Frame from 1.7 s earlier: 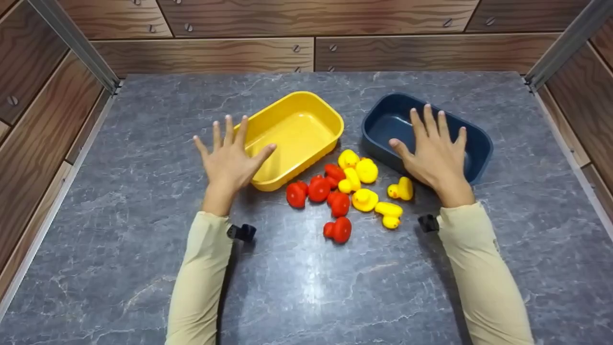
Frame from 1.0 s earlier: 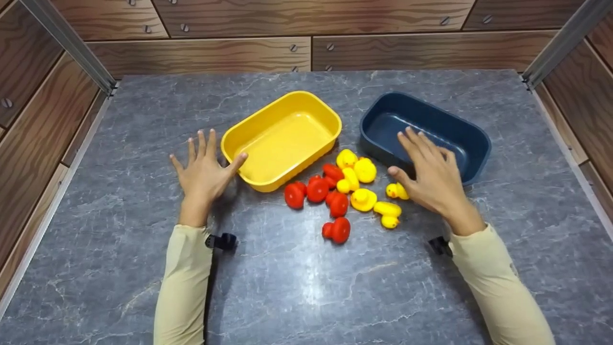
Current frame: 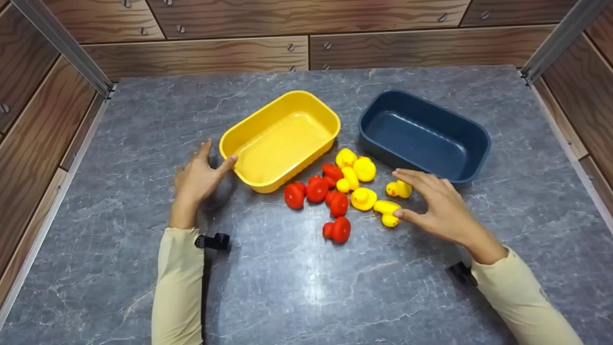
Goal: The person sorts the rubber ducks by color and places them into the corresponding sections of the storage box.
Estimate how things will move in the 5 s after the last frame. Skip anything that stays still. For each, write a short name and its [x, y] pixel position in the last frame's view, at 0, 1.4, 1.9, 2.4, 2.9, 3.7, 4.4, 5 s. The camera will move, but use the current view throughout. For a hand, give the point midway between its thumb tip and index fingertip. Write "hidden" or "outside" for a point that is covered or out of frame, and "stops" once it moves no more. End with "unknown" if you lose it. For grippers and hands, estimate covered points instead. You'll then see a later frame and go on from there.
yellow rubber duck: [387, 212] [387, 212] [388, 212] [388, 213] [393, 198] [363, 162] [346, 131] [325, 121]
right hand: [399, 198] [396, 220] [390, 218] [392, 217] [399, 206] [372, 174] [356, 142] [336, 132]

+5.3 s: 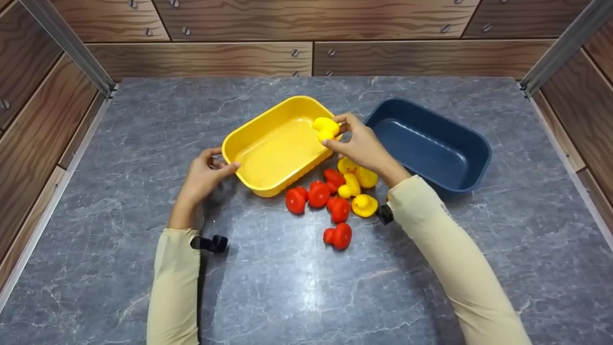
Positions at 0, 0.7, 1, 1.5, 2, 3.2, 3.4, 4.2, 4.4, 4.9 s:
yellow rubber duck: [326, 128] [274, 178] stops
right hand: [335, 138] [333, 135] [344, 139] [359, 152] [371, 184] [376, 215] [376, 213] [370, 208] [370, 206] [375, 203]

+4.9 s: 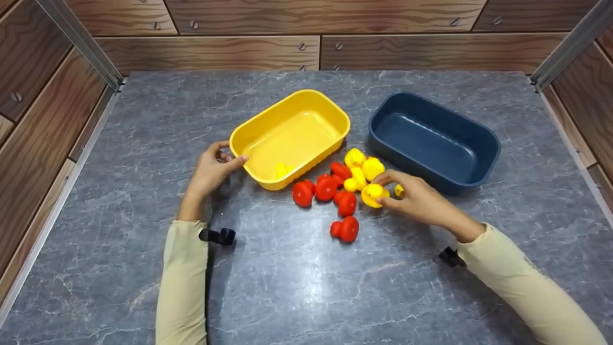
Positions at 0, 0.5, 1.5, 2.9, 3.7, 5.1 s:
yellow rubber duck: [374, 196] [375, 186] [365, 149] [313, 123] [306, 155] [306, 155]
right hand: [383, 197] [385, 188] [377, 152] [326, 127] [332, 126] [399, 152]

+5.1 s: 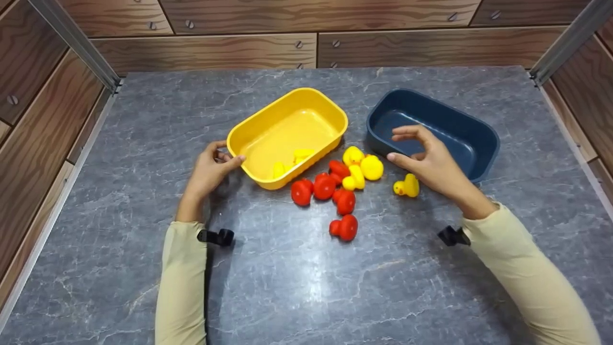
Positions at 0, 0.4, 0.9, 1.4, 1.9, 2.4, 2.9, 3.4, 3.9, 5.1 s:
yellow rubber duck: [407, 187] [407, 187] [407, 187] [407, 187] [407, 187] [407, 187] [407, 187] [404, 188] [396, 187] [366, 137]
right hand: [397, 149] [410, 163] [406, 181] [410, 181] [409, 187] [410, 190] [415, 190] [412, 190] [406, 189] [376, 142]

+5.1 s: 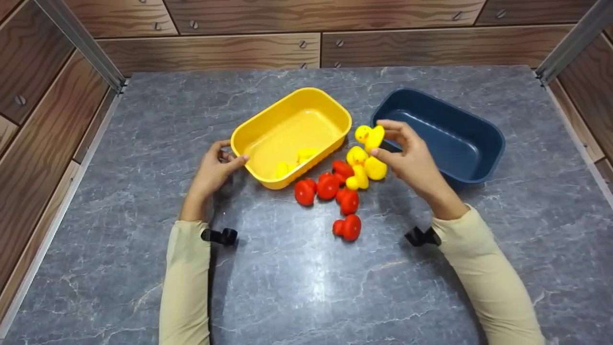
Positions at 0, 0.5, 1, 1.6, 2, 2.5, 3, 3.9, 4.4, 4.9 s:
yellow rubber duck: [371, 137] [355, 118] [337, 108] [329, 108] [327, 110] [316, 121] stops
right hand: [380, 142] [362, 125] [345, 115] [336, 116] [334, 118] [338, 115] [350, 122] [361, 156] [367, 174] [366, 179]

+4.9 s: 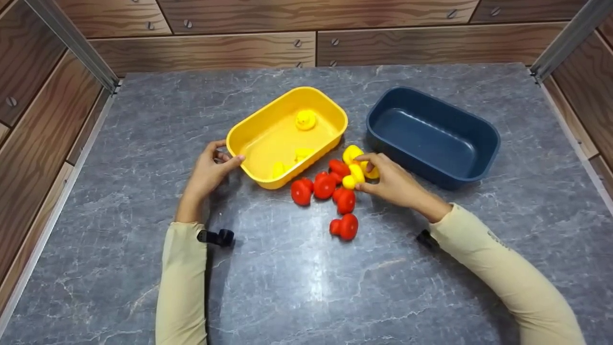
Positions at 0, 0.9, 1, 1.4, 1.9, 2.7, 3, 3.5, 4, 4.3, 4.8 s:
yellow rubber duck: [354, 177] [355, 177] [355, 177] [355, 178] [361, 171] [367, 146] [359, 134] [343, 115] [330, 110] [323, 111] [319, 113]
right hand: [363, 178] [362, 180] [362, 180] [364, 180] [370, 174] [376, 150] [369, 141] [354, 121] [340, 116] [333, 117] [330, 119]

